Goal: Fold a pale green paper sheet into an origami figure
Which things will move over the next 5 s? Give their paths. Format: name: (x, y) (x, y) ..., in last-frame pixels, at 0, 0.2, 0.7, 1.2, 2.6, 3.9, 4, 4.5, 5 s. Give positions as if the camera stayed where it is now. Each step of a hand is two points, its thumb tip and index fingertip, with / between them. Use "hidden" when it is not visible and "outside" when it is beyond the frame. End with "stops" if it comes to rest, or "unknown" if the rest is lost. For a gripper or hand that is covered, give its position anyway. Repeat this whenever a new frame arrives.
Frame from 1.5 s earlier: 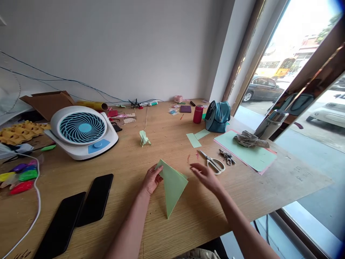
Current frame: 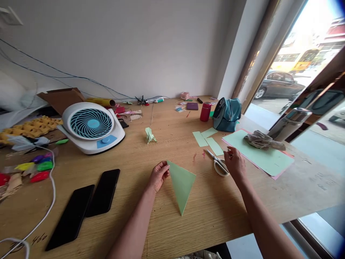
pale green folded paper triangle: (182, 183) (182, 176) (184, 167) (186, 163) (197, 162) (170, 177) (170, 177) stops
left hand: (171, 166)/(168, 165) (168, 164)/(165, 164) (165, 162)/(163, 165) (176, 167)/(173, 169) (181, 169)/(178, 171) (159, 160)/(159, 164) stops
right hand: (222, 151)/(225, 147) (196, 159)/(190, 158) (187, 174)/(189, 178) (190, 175)/(193, 176) (198, 169)/(197, 175) (197, 196)/(188, 189) (193, 177)/(189, 171) (187, 185)/(182, 175) (190, 182)/(184, 178)

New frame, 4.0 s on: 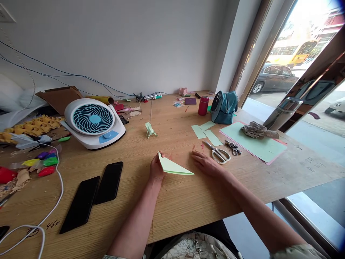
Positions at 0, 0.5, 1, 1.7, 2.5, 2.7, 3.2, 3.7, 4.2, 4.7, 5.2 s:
pale green folded paper triangle: (171, 167) (171, 169) (172, 168) (182, 180) (179, 181) (178, 181) (180, 179) (182, 184) (179, 184) (181, 179) (179, 178)
left hand: (162, 151)/(162, 155) (159, 152)/(162, 155) (160, 151)/(163, 155) (183, 182)/(181, 167) (185, 187)/(189, 184) (188, 185)/(190, 185) (185, 181)/(189, 186) (187, 175)/(187, 177) (190, 181)/(187, 179) (188, 172)/(190, 167) (182, 174)/(192, 162)
right hand: (194, 165)/(190, 160) (188, 173)/(183, 164) (191, 170)/(185, 167) (196, 175)/(192, 175) (199, 176)/(197, 179) (197, 177)/(196, 179) (197, 176)/(196, 179) (198, 173)/(197, 175) (196, 173)/(196, 174) (192, 164)/(190, 158) (192, 164)/(189, 165)

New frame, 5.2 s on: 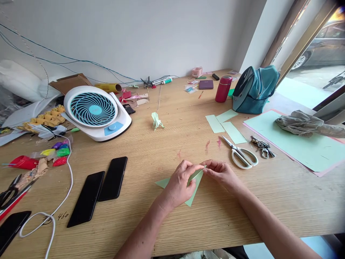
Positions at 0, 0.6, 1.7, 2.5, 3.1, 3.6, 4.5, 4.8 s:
pale green folded paper triangle: (186, 185) (178, 182) (178, 182) (172, 180) (181, 183) (180, 183) (181, 184) (182, 186)
left hand: (191, 180)/(205, 167) (192, 178)/(205, 171) (196, 175)/(201, 173) (198, 187)/(200, 187) (201, 193)/(204, 197) (201, 191)/(203, 198) (193, 189)/(192, 194) (186, 180)/(185, 183)
right hand: (204, 170)/(200, 168) (202, 172)/(197, 173) (202, 172)/(199, 173) (214, 183)/(209, 185) (219, 199)/(215, 198) (215, 194)/(213, 196) (212, 192)/(212, 194) (211, 192)/(212, 194)

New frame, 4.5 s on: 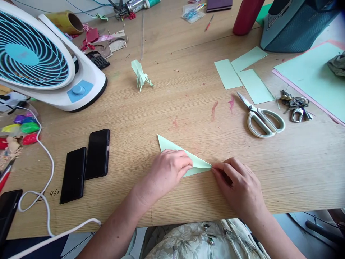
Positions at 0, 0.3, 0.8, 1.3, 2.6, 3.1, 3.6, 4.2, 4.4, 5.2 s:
left hand: (191, 166)/(190, 171) (183, 156)/(182, 159) (182, 150)/(179, 152) (182, 150)/(180, 151) (180, 149)/(179, 151) (180, 148)/(179, 150) (178, 149)/(179, 147) (187, 171)/(194, 156) (193, 186)/(202, 163) (195, 187)/(199, 162)
right hand: (216, 168)/(215, 169) (215, 167)/(214, 169) (210, 164)/(216, 170) (211, 164)/(215, 169) (219, 182)/(211, 165) (217, 180)/(210, 164) (218, 181)/(211, 164) (219, 182)/(208, 169) (217, 182)/(205, 168) (219, 185)/(208, 173)

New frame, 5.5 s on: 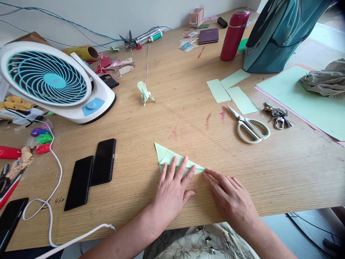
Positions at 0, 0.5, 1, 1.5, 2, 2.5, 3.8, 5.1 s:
left hand: (195, 191)/(196, 166) (195, 191)/(196, 166) (195, 190)/(196, 166) (191, 186)/(196, 166) (190, 185)/(196, 167) unknown
right hand: (216, 187)/(205, 176) (214, 186)/(202, 172) (212, 185)/(203, 172) (209, 181)/(203, 170) (208, 182)/(203, 172) (209, 182)/(201, 170) (209, 183)/(199, 172) (202, 182)/(196, 169)

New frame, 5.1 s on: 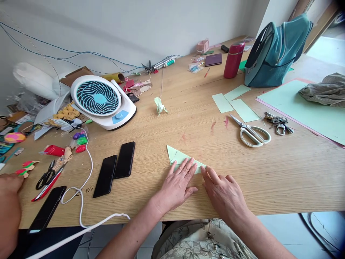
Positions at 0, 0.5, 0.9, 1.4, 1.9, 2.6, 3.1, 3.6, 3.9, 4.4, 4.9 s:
pale green folded paper triangle: (181, 161) (181, 164) (183, 164) (182, 164) (179, 164) (199, 150) (188, 137) (175, 131) (174, 129) (173, 125) (194, 145)
left hand: (197, 188)/(199, 165) (186, 184)/(184, 161) (185, 183)/(182, 161) (182, 180)/(178, 161) (179, 178)/(174, 160) (199, 146)/(196, 143) (191, 135)/(190, 134) (173, 126)/(174, 128) (171, 123)/(173, 125) (167, 119)/(169, 122) (196, 137)/(191, 141)
right hand: (208, 180)/(203, 168) (207, 180)/(203, 168) (207, 180)/(203, 167) (201, 169)/(205, 167) (196, 169)/(200, 174) (200, 156)/(203, 156) (189, 142)/(192, 143) (191, 143)/(196, 150) (193, 144)/(200, 151) (199, 142)/(204, 150) (198, 139)/(194, 142)

